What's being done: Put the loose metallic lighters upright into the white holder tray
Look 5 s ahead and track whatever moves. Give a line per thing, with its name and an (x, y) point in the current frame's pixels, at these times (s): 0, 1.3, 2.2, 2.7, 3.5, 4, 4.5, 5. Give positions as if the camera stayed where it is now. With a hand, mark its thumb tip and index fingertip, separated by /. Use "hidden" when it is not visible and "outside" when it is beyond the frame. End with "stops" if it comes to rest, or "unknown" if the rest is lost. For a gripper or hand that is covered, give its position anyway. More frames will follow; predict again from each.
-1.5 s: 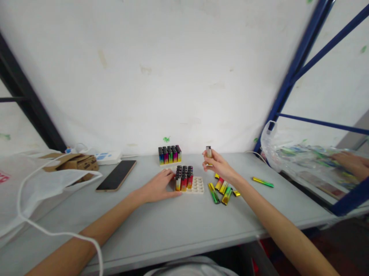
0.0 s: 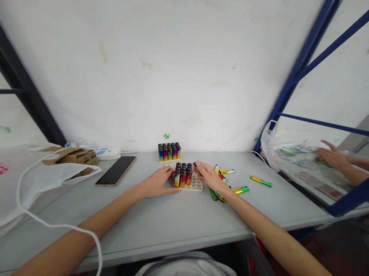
silver-gold lighter: (196, 168) (188, 180) (184, 183) stops
green-gold lighter: (222, 198) (222, 198) (222, 198) (228, 194) (203, 164) (201, 167) (201, 166) (195, 169)
right hand: (196, 162)/(194, 173) (186, 181)/(186, 174) (221, 167)/(222, 168) (227, 195)/(221, 192) (200, 156)/(199, 163) (195, 165)/(200, 173) stops

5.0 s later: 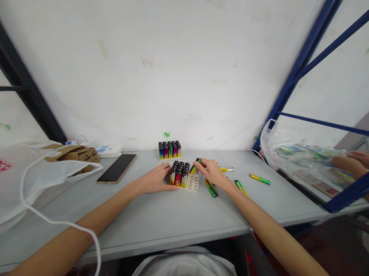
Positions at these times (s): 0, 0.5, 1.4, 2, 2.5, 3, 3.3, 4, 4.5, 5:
silver-gold lighter: hidden hidden (210, 159) (204, 162) (203, 163) (201, 168) (194, 173) stops
red-gold lighter: (218, 178) (218, 178) (218, 178) (218, 178) (218, 178) (218, 178) (218, 178) (218, 178) (218, 178) (214, 169)
right hand: (193, 163)/(199, 172) (199, 171)/(200, 170) (207, 158)/(205, 156) (200, 161)/(206, 169) (200, 162)/(206, 169) (196, 167)/(203, 174) (191, 172)/(197, 178) (190, 176)/(198, 179) (218, 172)/(219, 171) (218, 173)/(218, 172)

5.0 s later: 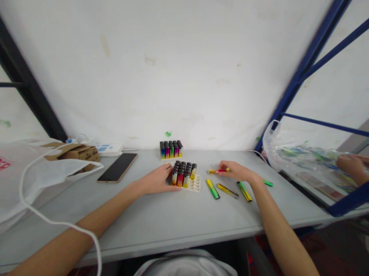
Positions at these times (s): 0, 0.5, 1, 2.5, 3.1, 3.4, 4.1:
red-gold lighter: (219, 171) (213, 160) (210, 164) (195, 175) stops
green-gold lighter: (268, 183) (268, 183) (268, 183) (268, 183) (268, 183) (268, 183) (250, 179)
right hand: (219, 174)/(219, 172) (211, 156)/(210, 161) (206, 159)/(212, 169) (195, 175)/(196, 175) (194, 175)/(196, 176) (192, 177)/(199, 180) (249, 180)/(243, 177)

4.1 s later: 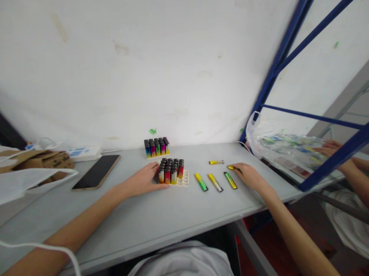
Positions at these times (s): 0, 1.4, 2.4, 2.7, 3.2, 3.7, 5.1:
green-gold lighter: (235, 169) hidden (190, 162) (183, 173) (181, 173) stops
silver-gold lighter: (216, 162) (216, 162) (216, 162) (216, 162) (216, 162) (214, 160) (195, 160)

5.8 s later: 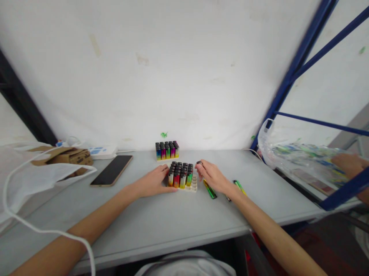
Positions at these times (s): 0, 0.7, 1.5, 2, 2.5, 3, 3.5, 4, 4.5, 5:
silver-gold lighter: (199, 166) (189, 180) stops
green-gold lighter: (210, 190) (210, 190) (207, 170) (209, 165) (208, 163) (209, 166) (206, 167) (201, 168) (196, 170) (196, 170)
silver-gold lighter: (228, 199) (228, 199) (228, 199) (228, 199) (228, 199) (228, 199) (228, 199) (228, 199) (228, 199) (228, 190)
right hand: (197, 166)/(200, 173) (186, 184)/(194, 187) (203, 172)/(203, 175) (201, 164)/(206, 165) (202, 161)/(206, 170) (202, 165)/(209, 173) (199, 166)/(206, 174) (198, 165)/(203, 173) (203, 170)/(203, 169) (221, 184)/(223, 179)

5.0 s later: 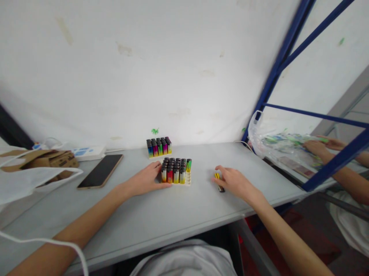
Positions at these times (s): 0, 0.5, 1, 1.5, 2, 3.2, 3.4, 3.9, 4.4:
silver-gold lighter: (219, 181) (210, 155) (201, 152) (201, 154) (199, 154) (194, 164) (193, 168) (189, 169) (189, 168)
right hand: (214, 176)/(216, 172) (207, 156)/(202, 155) (198, 152)/(200, 149) (197, 149)/(196, 149) (195, 154)/(202, 163) (191, 159)/(198, 167) (190, 163)/(199, 173) (185, 172)/(195, 175) (231, 181)/(234, 181)

